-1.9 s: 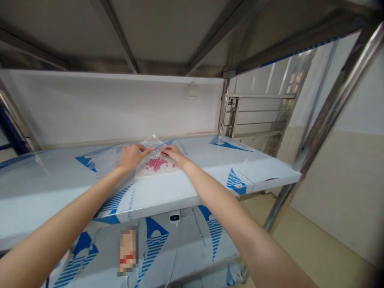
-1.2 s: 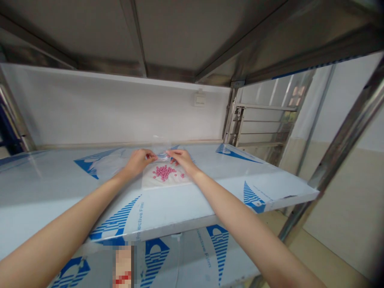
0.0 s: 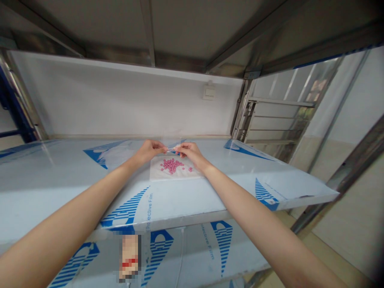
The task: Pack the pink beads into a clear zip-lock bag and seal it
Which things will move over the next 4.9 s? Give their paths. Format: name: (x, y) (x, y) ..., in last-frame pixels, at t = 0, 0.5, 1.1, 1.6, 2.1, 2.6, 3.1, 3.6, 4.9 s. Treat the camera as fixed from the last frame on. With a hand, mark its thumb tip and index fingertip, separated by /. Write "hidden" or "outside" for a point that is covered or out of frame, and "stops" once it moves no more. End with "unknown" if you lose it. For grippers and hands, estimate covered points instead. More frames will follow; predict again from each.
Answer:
clear zip-lock bag: (170, 146) (168, 147) (164, 144) (189, 149) (189, 146) hidden hidden hidden hidden
clear zip-lock bag: hidden hidden hidden hidden (125, 152) (161, 140) (160, 140) (164, 145) (166, 148)
left hand: (168, 150)/(166, 153) (169, 151)/(167, 157) (166, 142)/(169, 145) (122, 152)/(129, 155) (120, 145)/(127, 150) (152, 135)/(157, 139) (154, 140)/(153, 142) (168, 152)/(163, 155) (166, 150)/(164, 149)
right hand: (174, 148)/(175, 151) (169, 149)/(173, 154) (168, 149)/(169, 155) (185, 153)/(184, 148) (191, 150)/(188, 150) (175, 149)/(161, 146) (178, 146)/(169, 139) (164, 150)/(161, 147) (166, 148)/(162, 152)

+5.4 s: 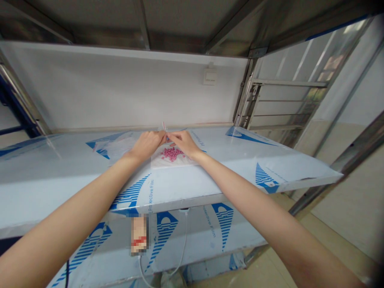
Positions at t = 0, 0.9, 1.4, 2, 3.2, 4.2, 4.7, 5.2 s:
left hand: (165, 137)/(162, 139) (167, 137)/(166, 147) (169, 137)/(169, 143) (167, 137)/(166, 144) (165, 139)/(162, 147) (154, 125)/(156, 127) (160, 136)/(160, 138) (160, 137)/(159, 136)
right hand: (166, 134)/(161, 143) (167, 133)/(163, 131) (166, 133)/(162, 133) (167, 133)/(163, 134) (170, 135)/(167, 131) (174, 135)/(169, 134) (174, 137)/(170, 137) (174, 143)/(172, 141)

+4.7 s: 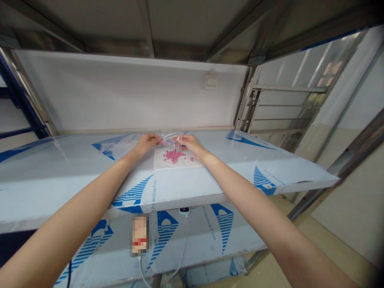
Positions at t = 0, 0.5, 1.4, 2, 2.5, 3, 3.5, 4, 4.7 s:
clear zip-lock bag: (170, 140) (171, 142) (170, 139) (169, 138) (169, 138) (169, 139) (170, 137) (169, 137) (166, 132)
left hand: (163, 139)/(163, 141) (163, 140)/(162, 139) (163, 138)/(160, 138) (162, 134)/(161, 132) (169, 146)/(168, 147) (170, 146)/(169, 147) (173, 146)/(170, 148) (173, 145)/(169, 146) (170, 141)/(167, 146)

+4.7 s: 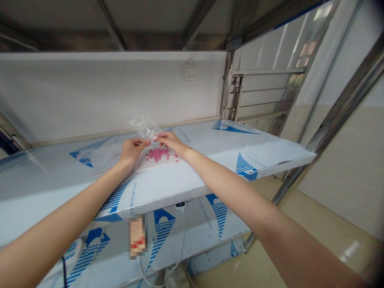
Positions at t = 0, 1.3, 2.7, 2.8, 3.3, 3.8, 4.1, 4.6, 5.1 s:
right hand: (154, 139)/(152, 140) (155, 139)/(154, 141) (157, 133)/(157, 135) (158, 132)/(157, 134) (156, 134)/(159, 137) (151, 140)/(152, 140) (152, 141)/(153, 142) stops

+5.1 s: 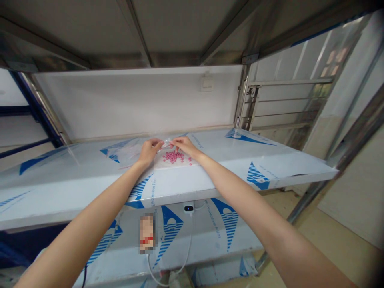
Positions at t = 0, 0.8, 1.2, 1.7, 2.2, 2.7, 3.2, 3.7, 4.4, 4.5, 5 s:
clear zip-lock bag: (165, 141) (184, 141) (184, 142) hidden hidden hidden hidden hidden hidden hidden hidden
clear zip-lock bag: hidden hidden hidden hidden hidden hidden hidden hidden (132, 152) (132, 150) (137, 145)
left hand: (163, 142)/(164, 145) (121, 131)/(123, 122) (109, 147)/(119, 129) (165, 144)/(163, 146) (166, 144)/(165, 148) (163, 142)/(162, 146) (161, 142)/(161, 146) (160, 140)/(160, 146) unknown
right hand: (169, 142)/(170, 147) (176, 133)/(172, 137) (178, 136)/(172, 139) (183, 140)/(181, 136) (184, 140)/(180, 139) (180, 144)/(178, 139) (182, 143)/(177, 138) (181, 143)/(176, 137) (180, 143)/(178, 137) stops

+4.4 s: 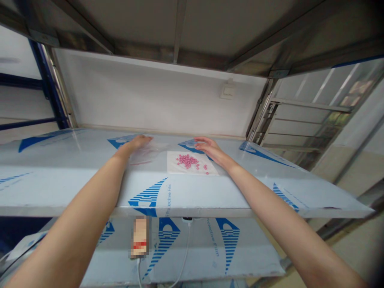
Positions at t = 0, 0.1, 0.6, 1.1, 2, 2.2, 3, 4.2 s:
clear zip-lock bag: (143, 147) (143, 145) (148, 141) (162, 137) (187, 142) (188, 140) (185, 136) (178, 141)
right hand: (195, 147)/(194, 140) (196, 147)/(194, 139) (197, 146)/(195, 141) (195, 144)/(193, 142) (188, 145)/(187, 134) (189, 144)/(188, 133) (187, 144)/(187, 133) (186, 145)/(184, 145)

